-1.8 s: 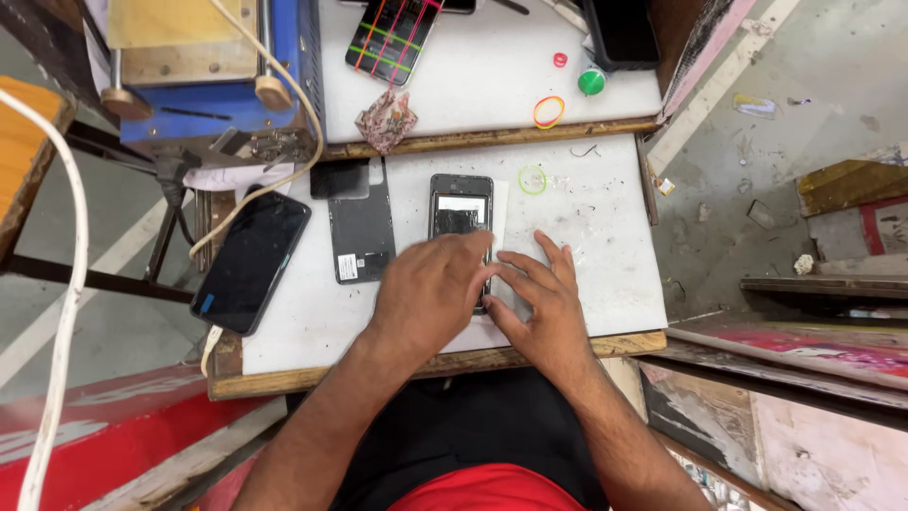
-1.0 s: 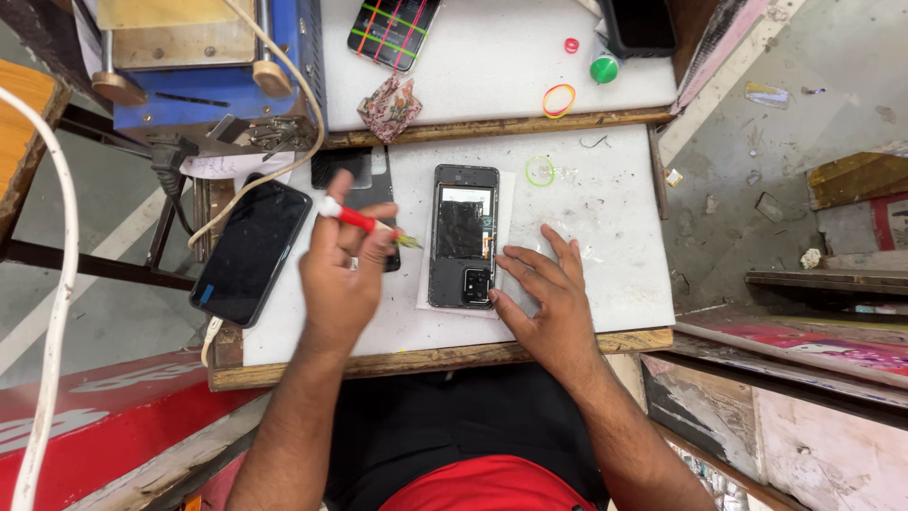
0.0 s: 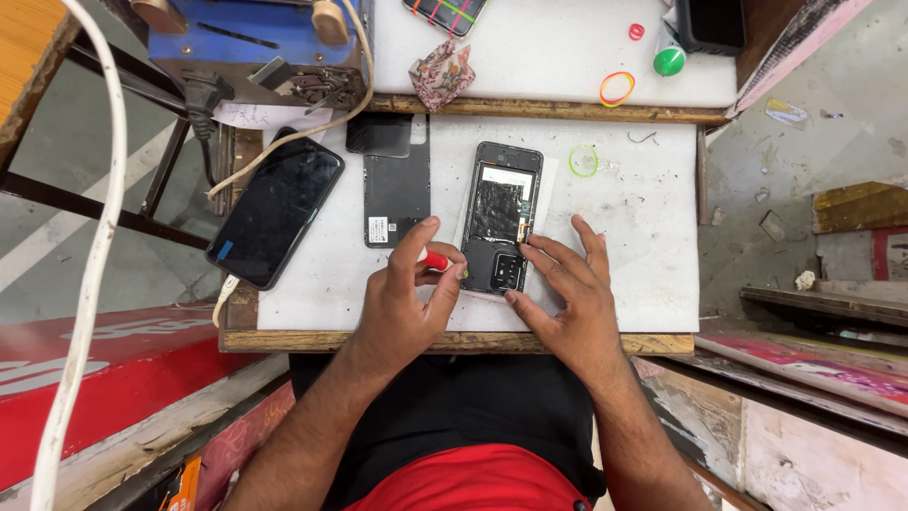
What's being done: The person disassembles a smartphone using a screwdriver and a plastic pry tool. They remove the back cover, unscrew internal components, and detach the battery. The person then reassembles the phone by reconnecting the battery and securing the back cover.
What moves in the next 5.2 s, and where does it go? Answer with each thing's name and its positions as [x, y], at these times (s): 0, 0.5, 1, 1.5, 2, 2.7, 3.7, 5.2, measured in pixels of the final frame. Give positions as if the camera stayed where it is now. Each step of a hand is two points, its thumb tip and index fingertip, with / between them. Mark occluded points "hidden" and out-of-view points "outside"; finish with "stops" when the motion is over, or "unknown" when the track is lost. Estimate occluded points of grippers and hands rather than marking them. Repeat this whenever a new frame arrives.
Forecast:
opened black smartphone: [501, 219] [510, 197] [513, 215] [495, 235] [523, 259] [524, 257] [529, 265] [526, 276]
red screwdriver with white cap: [441, 264] [485, 236] [470, 256] [460, 290] hidden hidden hidden hidden
left hand: [456, 270]/[430, 223] [482, 247]/[496, 219] [502, 265]/[493, 237] [479, 298]/[459, 277] [512, 327]/[505, 317] [506, 326]/[522, 318] [502, 346]/[513, 336] [514, 345]/[507, 321]
right hand: [508, 298]/[521, 251] [517, 268]/[527, 229] [518, 285]/[530, 246] [499, 306]/[511, 267] [528, 330]/[542, 290] [531, 329]/[543, 287] [535, 340]/[549, 296] [532, 352]/[547, 310]

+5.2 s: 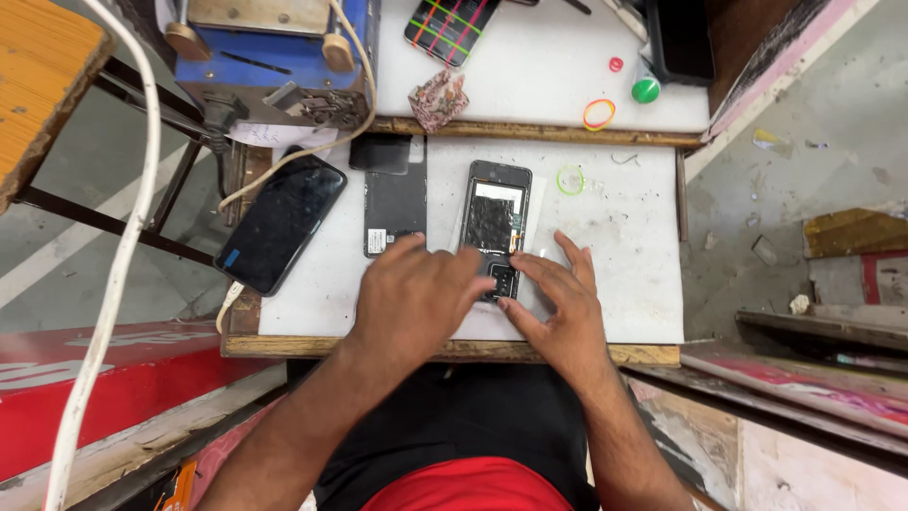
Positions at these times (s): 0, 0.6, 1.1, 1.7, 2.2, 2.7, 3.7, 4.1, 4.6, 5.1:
opened black smartphone: [494, 231] [498, 232] [496, 230] [495, 231] [501, 231] [498, 226] [501, 219] stops
red screwdriver with white cap: hidden hidden [447, 274] [455, 275] [468, 279] [499, 289] [457, 244] [472, 260] [468, 259] [489, 277]
left hand: [478, 285]/[471, 263] [473, 295]/[480, 256] [468, 281]/[448, 240] [474, 277]/[456, 242] [483, 280]/[466, 255] [504, 298]/[515, 281] [472, 254]/[451, 210] [484, 268]/[460, 215] [484, 262]/[478, 244] [483, 280]/[489, 257]
right hand: [501, 307]/[513, 262] [507, 305]/[519, 261] [505, 298]/[518, 255] [505, 299]/[518, 257] [514, 301]/[526, 260] [514, 297]/[524, 255] [515, 285]/[526, 244] [516, 290]/[528, 249] [526, 288]/[535, 251] [537, 273]/[540, 241]

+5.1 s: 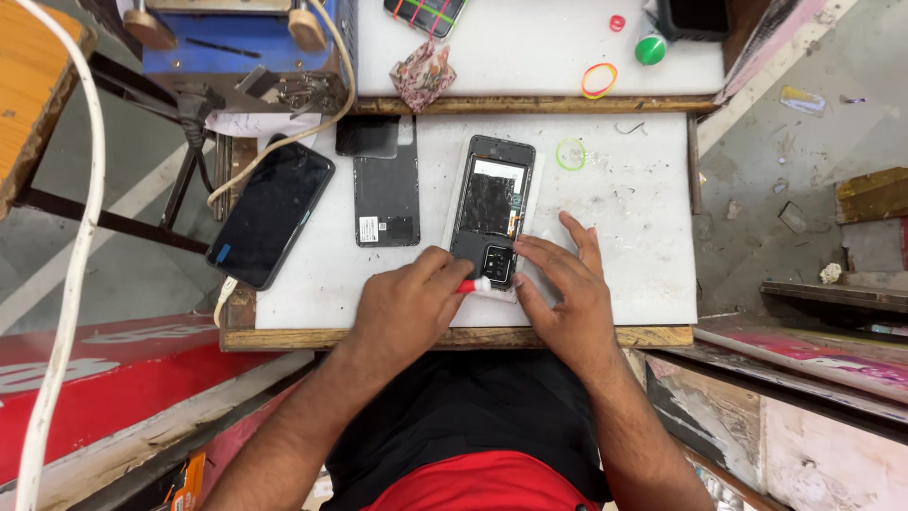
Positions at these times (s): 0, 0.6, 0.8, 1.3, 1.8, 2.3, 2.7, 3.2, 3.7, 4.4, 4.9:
opened black smartphone: [492, 213] [482, 205] [482, 205] [482, 205] [482, 205] [492, 198] [495, 200] [497, 203] [501, 203] [501, 198] [505, 196]
red screwdriver with white cap: [463, 287] [370, 220] [359, 210] [338, 249] [373, 230] [470, 214] [487, 203] [490, 196] [479, 200] [469, 212] [471, 193]
left hand: [456, 290]/[461, 266] [383, 217]/[372, 206] [370, 207]/[360, 180] [359, 240]/[326, 222] [394, 225]/[388, 186] [462, 222]/[467, 199] [469, 225]/[467, 198] [481, 210]/[473, 196] [472, 213]/[472, 197] [452, 230]/[453, 213] [459, 208]/[457, 200]
right hand: [516, 279]/[517, 246] [515, 255]/[504, 229] [521, 253]/[507, 225] [499, 264]/[485, 236] [503, 252]/[499, 217] [498, 265]/[517, 198] [496, 269]/[516, 203] [502, 274]/[520, 211] [500, 275]/[509, 219] [481, 271]/[482, 216] [487, 255]/[484, 197]

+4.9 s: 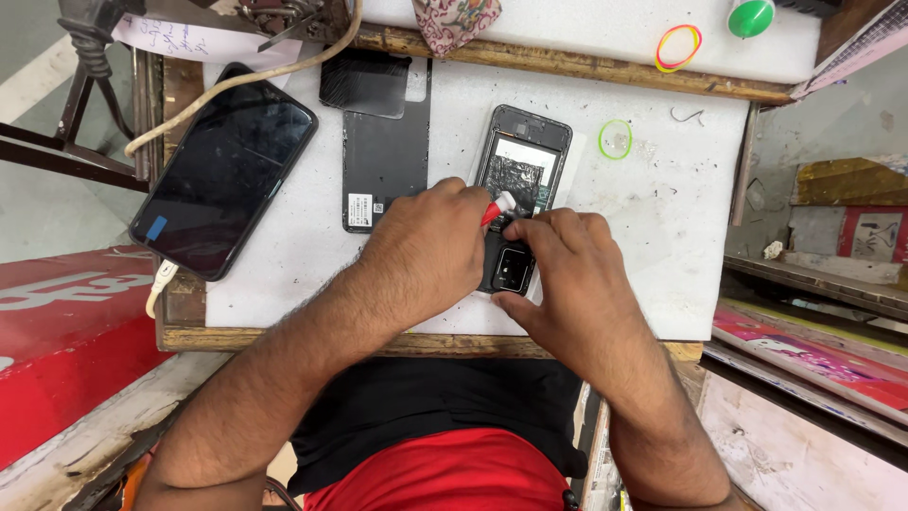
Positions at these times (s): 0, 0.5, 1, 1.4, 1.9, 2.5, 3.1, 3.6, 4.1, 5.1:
opened black smartphone: [516, 200] [516, 205] [511, 211] [506, 214] [503, 216] [503, 226] [507, 228] [507, 232] [502, 236] [517, 318]
red screwdriver with white cap: [488, 214] [481, 219] [475, 243] [475, 243] [470, 247] [475, 273] [487, 272] [487, 275] [491, 306] [451, 401]
left hand: [472, 235]/[468, 220] [482, 236]/[471, 235] [484, 266]/[469, 247] [490, 263]/[467, 256] [484, 263]/[463, 257] [484, 287]/[469, 257] [503, 300]/[488, 258] [507, 294]/[491, 274] [510, 321]/[499, 291] [491, 389]/[473, 361]
right hand: [503, 303]/[511, 233] [506, 309]/[514, 242] [504, 323]/[519, 261] [504, 328]/[517, 265] [511, 335]/[503, 268] [532, 343]/[522, 283] [534, 347]/[554, 277] [535, 352]/[554, 287] [557, 340]/[589, 288] [561, 348]/[661, 311]

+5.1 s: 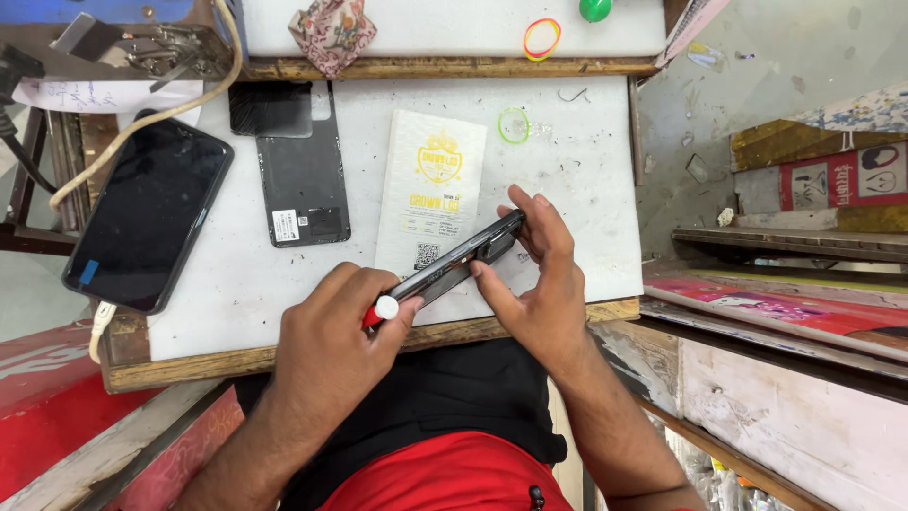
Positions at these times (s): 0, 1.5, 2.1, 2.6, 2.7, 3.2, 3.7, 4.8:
opened black smartphone: [451, 265] [479, 261] [470, 237] [476, 250] [472, 249] [466, 260] [466, 265] [454, 275]
red screwdriver with white cap: [373, 318] [459, 332] [360, 274] [353, 290] [352, 292] [300, 305] stops
left hand: [414, 307]/[392, 284] [467, 317]/[447, 310] [416, 257]/[426, 240] [356, 298]/[354, 268] [360, 307]/[352, 273] [501, 271]/[468, 198] [497, 261]/[483, 202] [464, 246]/[459, 236]
right hand: [479, 268]/[539, 200] [495, 251]/[507, 196] [602, 198]/[534, 136] [575, 184]/[505, 153] [572, 181]/[502, 151] [558, 199]/[494, 168] [547, 205]/[485, 183] [529, 200]/[470, 176]

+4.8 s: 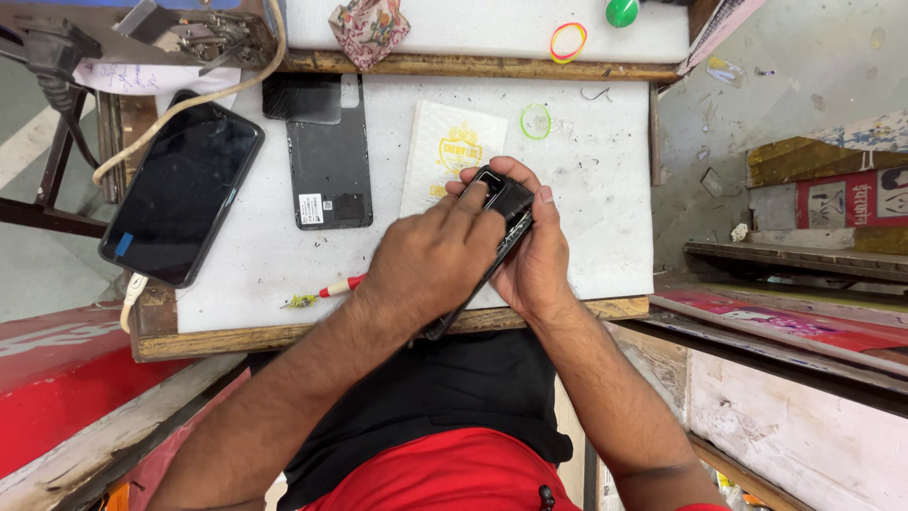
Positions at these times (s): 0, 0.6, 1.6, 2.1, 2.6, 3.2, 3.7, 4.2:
opened black smartphone: [475, 253] [492, 252] [528, 241] [532, 243] [536, 243] [564, 259] [569, 259] [555, 244]
left hand: [486, 225]/[482, 216] [498, 224]/[481, 168] [520, 250]/[506, 211] [528, 240]/[511, 191] [533, 235]/[521, 180] [427, 260]/[418, 227] [427, 255]/[420, 232] [401, 227]/[394, 207]
right hand: [550, 183]/[494, 161] [568, 190]/[501, 153] [623, 264]/[513, 201] [630, 223]/[520, 191] [630, 220]/[529, 189] [614, 156]/[580, 157] [617, 154]/[586, 161] [614, 152]/[564, 147]

